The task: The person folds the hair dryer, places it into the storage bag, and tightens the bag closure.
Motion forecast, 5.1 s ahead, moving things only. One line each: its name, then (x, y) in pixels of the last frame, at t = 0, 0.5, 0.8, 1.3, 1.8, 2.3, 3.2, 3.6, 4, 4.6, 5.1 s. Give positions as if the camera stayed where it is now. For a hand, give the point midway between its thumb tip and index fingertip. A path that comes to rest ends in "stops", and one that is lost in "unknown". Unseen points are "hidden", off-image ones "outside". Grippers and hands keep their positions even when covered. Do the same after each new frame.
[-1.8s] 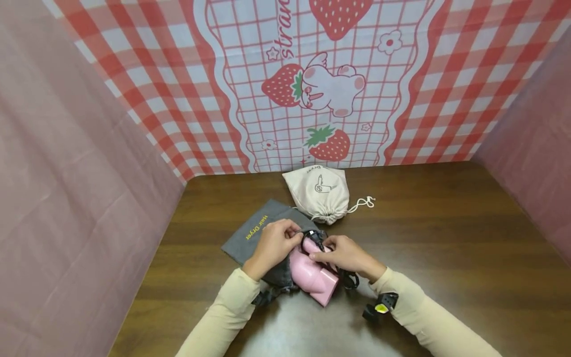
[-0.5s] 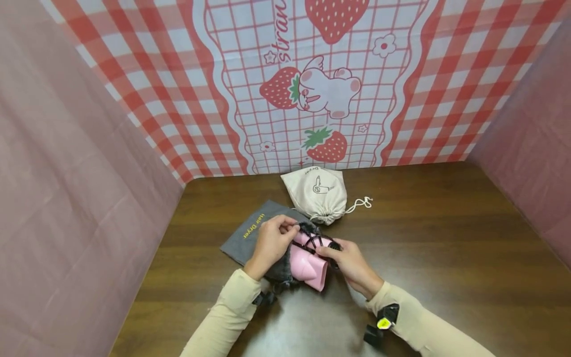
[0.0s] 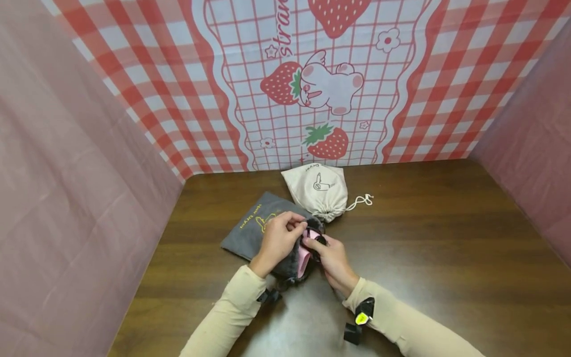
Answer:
left hand: (310, 221) (317, 232) (317, 234) (316, 237) (314, 239) (307, 242) (287, 256) (281, 263) (277, 270) stops
right hand: (309, 236) (304, 234) (309, 242) (327, 239) (319, 236) (323, 232) (333, 231) (330, 229) (326, 230) (326, 233) (326, 236)

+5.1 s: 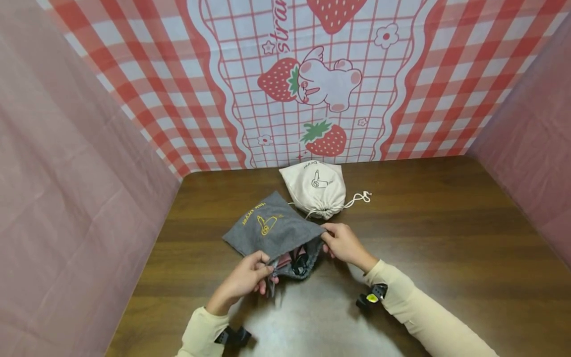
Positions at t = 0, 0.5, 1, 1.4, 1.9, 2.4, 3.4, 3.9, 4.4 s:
left hand: (278, 268) (271, 274) (263, 296) (263, 295) (261, 299) (257, 269) (222, 238) stops
right hand: (324, 234) (325, 241) (328, 249) (334, 255) (337, 258) (338, 252) (356, 228) (347, 226) (345, 223)

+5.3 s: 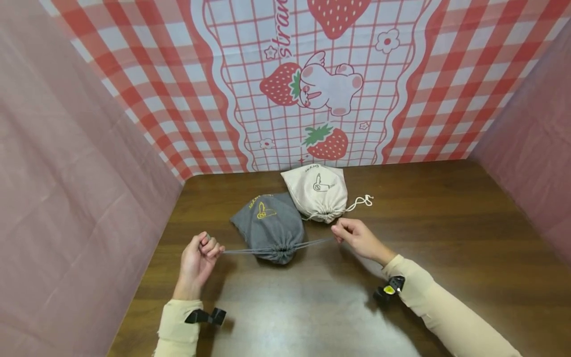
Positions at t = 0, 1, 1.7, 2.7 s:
gray drawstring storage bag: (269, 226) (261, 205) stops
left hand: (210, 239) (204, 225) (206, 235) (206, 241)
right hand: (341, 234) (319, 222) (336, 224) (344, 226)

